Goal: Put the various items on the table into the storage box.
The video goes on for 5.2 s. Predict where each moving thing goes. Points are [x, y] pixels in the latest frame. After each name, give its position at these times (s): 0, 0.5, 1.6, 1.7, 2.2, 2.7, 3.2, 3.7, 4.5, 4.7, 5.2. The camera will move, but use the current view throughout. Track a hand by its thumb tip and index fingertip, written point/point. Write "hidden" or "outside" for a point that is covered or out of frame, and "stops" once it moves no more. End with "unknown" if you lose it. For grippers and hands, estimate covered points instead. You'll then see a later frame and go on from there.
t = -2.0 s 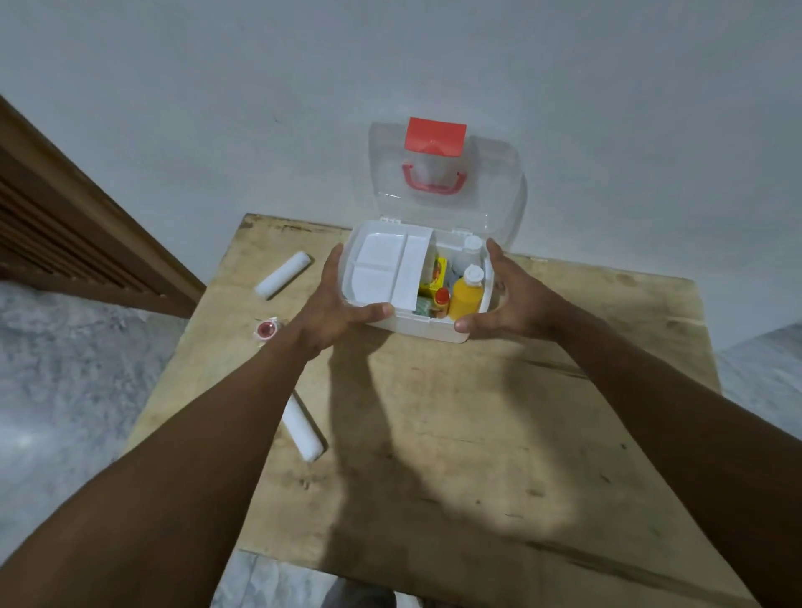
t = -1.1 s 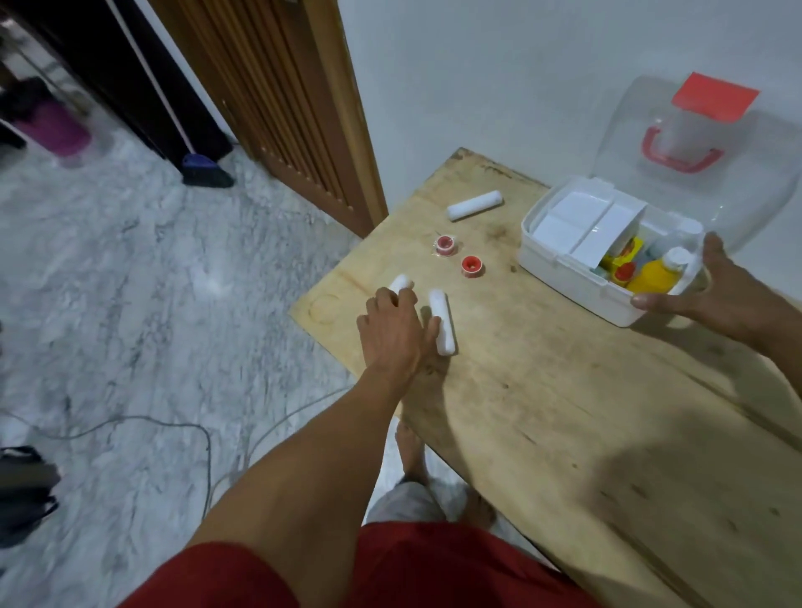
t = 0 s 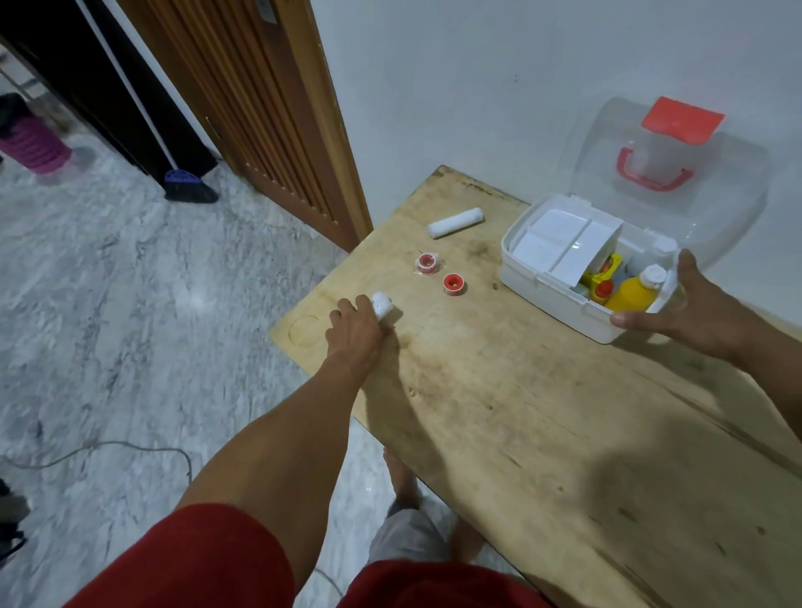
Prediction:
white gauze roll: [383, 308] [469, 281] [625, 295] [631, 294] [635, 307] stops
white gauze roll: [375, 303] [484, 243] [648, 240] [651, 244] [647, 216] [635, 253] [631, 288] [619, 299] [612, 297] stops
left hand: [378, 322]/[361, 308] [483, 270]/[479, 269] [624, 294]/[615, 284] [626, 298]/[621, 284] [636, 240]/[644, 257] [623, 275]/[650, 245] [615, 304]/[635, 293] [620, 280]/[627, 296] [509, 262]/[524, 253] [461, 254]/[471, 243] [455, 225]/[475, 202]
right hand: [609, 318]/[659, 253] [619, 315]/[677, 244] [605, 308]/[671, 251] [605, 311]/[669, 252] [602, 312]/[670, 249] [603, 313]/[672, 249] [607, 312]/[677, 248] [607, 316]/[686, 246] [602, 321]/[671, 238] [616, 319]/[688, 248] [610, 307]/[679, 245]

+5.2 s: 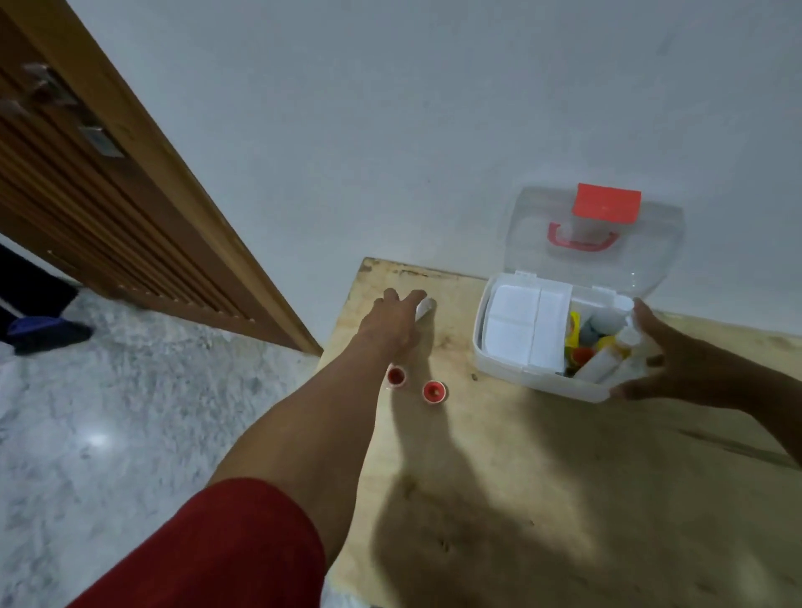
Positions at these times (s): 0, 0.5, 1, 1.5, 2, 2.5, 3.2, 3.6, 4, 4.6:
white gauze roll: [420, 310] [415, 305] [472, 295] [549, 308] [548, 324] [549, 325] [545, 330] stops
left hand: [411, 327]/[420, 295] [409, 319]/[415, 286] [485, 302]/[474, 256] [564, 328]/[558, 280] [562, 343]/[550, 296] [564, 341]/[544, 292] [428, 378]/[423, 362] [438, 404]/[423, 386] [457, 384]/[450, 376] [395, 376]/[376, 351]
right hand: [624, 403]/[630, 297] [605, 401]/[626, 298] [608, 394]/[643, 299] [619, 395]/[641, 304] [608, 397]/[639, 297] [608, 394]/[641, 300] [614, 410]/[623, 301] [608, 392]/[617, 309] [606, 394]/[631, 298] [608, 401]/[624, 297]

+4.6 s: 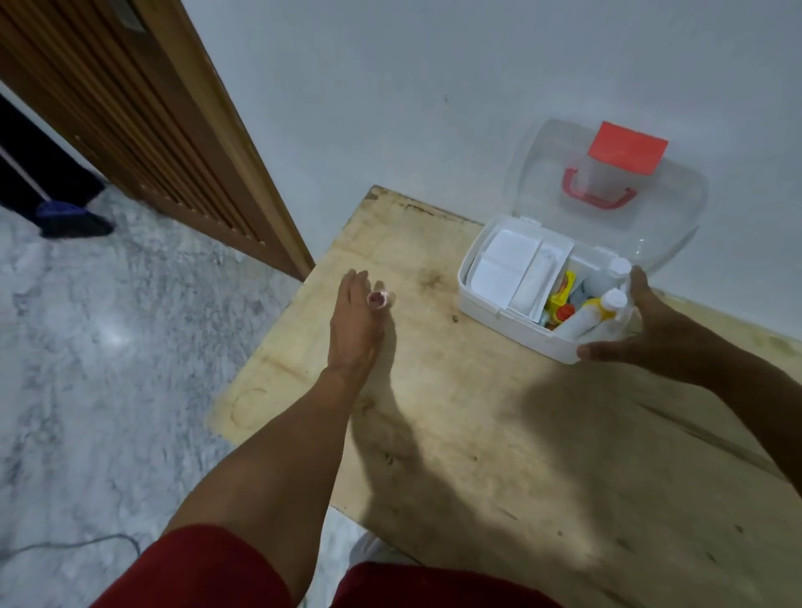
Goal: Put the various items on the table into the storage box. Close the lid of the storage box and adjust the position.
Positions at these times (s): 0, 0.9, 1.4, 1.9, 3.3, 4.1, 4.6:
red and white tape roll in clear wrap: [378, 300] [463, 209] [519, 234] [512, 241] stops
left hand: [377, 301]/[363, 274] [461, 220]/[462, 196] [507, 246]/[520, 243] [504, 257]/[519, 211] [536, 321]/[505, 249] [517, 317]/[506, 246] [518, 310]/[508, 250]
right hand: [576, 355]/[625, 262] [575, 352]/[636, 264] [580, 351]/[640, 262] [579, 349]/[640, 263] [581, 349]/[643, 264] [628, 223]/[678, 143] [651, 190]/[652, 147]

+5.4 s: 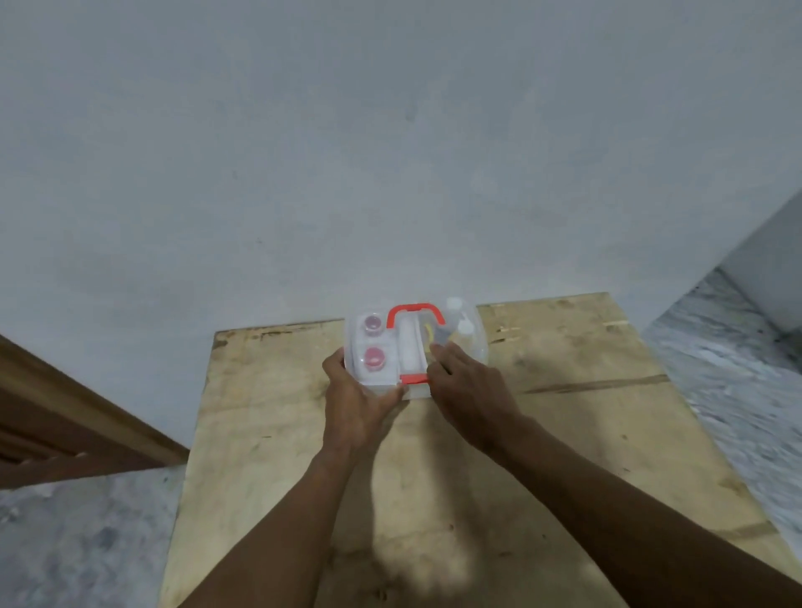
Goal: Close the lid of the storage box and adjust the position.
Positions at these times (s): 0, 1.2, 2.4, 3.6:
clear plastic storage box with red handle and latch: [415, 347] [414, 345] [413, 341] [407, 328]
left hand: [412, 386]/[353, 349] [418, 384]/[364, 326] [424, 379]/[369, 330] [414, 362]/[364, 320]
right hand: [446, 401]/[444, 383] [426, 387]/[463, 324] [433, 385]/[465, 323] [427, 356]/[465, 296]

